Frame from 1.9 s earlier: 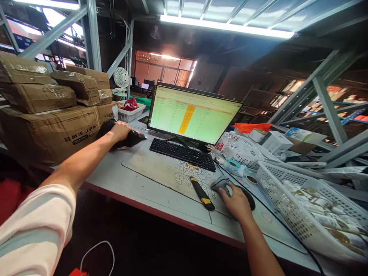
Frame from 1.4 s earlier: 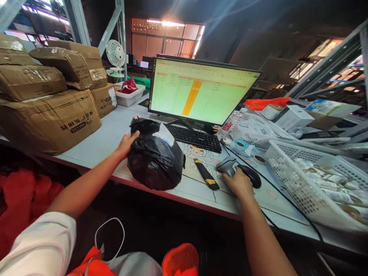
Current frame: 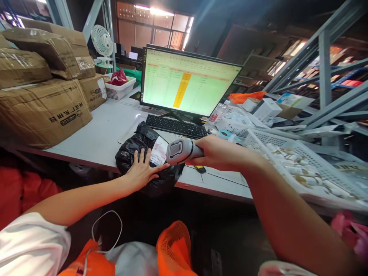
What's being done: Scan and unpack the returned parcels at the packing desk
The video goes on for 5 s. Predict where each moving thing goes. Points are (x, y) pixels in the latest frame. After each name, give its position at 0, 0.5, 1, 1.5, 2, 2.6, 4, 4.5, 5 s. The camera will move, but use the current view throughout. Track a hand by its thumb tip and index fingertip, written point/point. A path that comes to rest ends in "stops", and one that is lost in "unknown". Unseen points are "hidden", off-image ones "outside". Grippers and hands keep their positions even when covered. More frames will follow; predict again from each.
black plastic parcel bag: (148, 159) (149, 159) (151, 160) (149, 159) (149, 159) (149, 160) (137, 137) (140, 143) (142, 150)
gray barcode scanner: (184, 150) (181, 150) (191, 144) (185, 148) (185, 151) (187, 151) hidden (222, 158) (222, 158)
black and yellow utility knife: (200, 168) (200, 168) (200, 168) (200, 168) (200, 168) (200, 168) (200, 168) (200, 168) (196, 159)
left hand: (156, 175)/(166, 163) (157, 175)/(168, 162) (158, 201)/(167, 166) (153, 193)/(168, 167) (153, 193)/(167, 171) (147, 191)/(168, 172) (123, 136)/(123, 147) unknown
right hand: (187, 162)/(191, 161) (185, 160)/(189, 158) (194, 156)/(190, 152) (189, 158)/(191, 155) (191, 160)/(191, 158) (194, 161)/(196, 157) (193, 135)/(194, 135) (193, 134)/(193, 131) (189, 152)/(191, 145)

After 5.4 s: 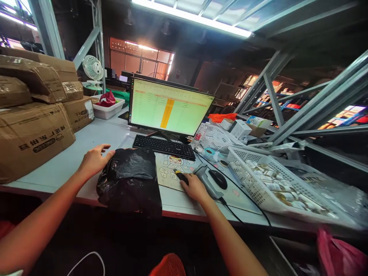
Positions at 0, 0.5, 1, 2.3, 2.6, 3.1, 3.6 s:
black plastic parcel bag: (131, 181) (133, 178) (139, 179) (147, 184) (142, 184) (136, 183) (132, 181)
black and yellow utility knife: (184, 179) (183, 179) (180, 173) (183, 175) (191, 183) stops
white shopping bag with red handles: hidden hidden hidden (152, 171) (151, 165) (138, 175) (135, 176)
left hand: (116, 153)/(113, 150) (126, 162)/(125, 162) (132, 156)/(133, 158) (132, 164)/(130, 164) (129, 160)/(130, 163) (106, 170)/(104, 173) (113, 163)/(113, 161)
right hand: (182, 178)/(183, 172) (180, 159)/(181, 155) (178, 175)/(173, 166) (185, 177)/(183, 171) (140, 179)/(138, 167) (142, 180)/(141, 175) (140, 178)/(143, 174)

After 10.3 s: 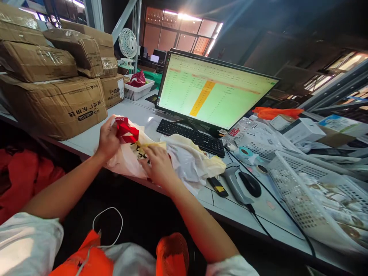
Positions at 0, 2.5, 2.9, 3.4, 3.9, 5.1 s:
gray barcode scanner: (237, 186) (237, 186) (231, 177) (230, 175) (239, 171) (231, 177)
bagged pale yellow garment: (190, 161) (199, 170) (181, 166) (160, 166) (159, 167) (158, 172)
bagged yellow garment with black lettering: (143, 150) (142, 133) (142, 133) (142, 133) (142, 133) (145, 117)
left hand: (118, 117)/(124, 125) (187, 168)/(192, 155) (174, 176)/(172, 178) (180, 185)/(187, 169) (178, 187)/(186, 174) unknown

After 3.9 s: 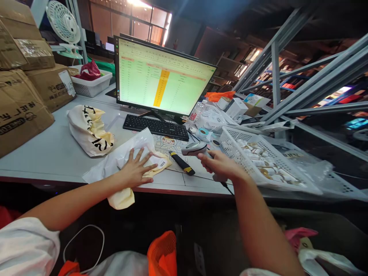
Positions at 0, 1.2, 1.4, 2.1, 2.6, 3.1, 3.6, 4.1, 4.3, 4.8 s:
gray barcode scanner: (198, 150) (193, 158) (201, 155) (207, 155) (198, 169) (195, 174) (197, 181) (189, 183) (207, 166) (195, 150)
bagged pale yellow garment: (130, 166) (123, 197) stops
bagged yellow garment with black lettering: (92, 130) (98, 115) (99, 112) (135, 142) (143, 165) (144, 158) (154, 165) (151, 165) (144, 164) (135, 166)
right hand: (196, 153)/(201, 162) (192, 164)/(201, 168) (201, 161)/(207, 168) (208, 167)/(211, 172) (199, 184)/(198, 182) (197, 191)/(199, 190) (198, 197)/(199, 199) (192, 200)/(195, 200) (210, 181)/(213, 184) (195, 156)/(198, 153)

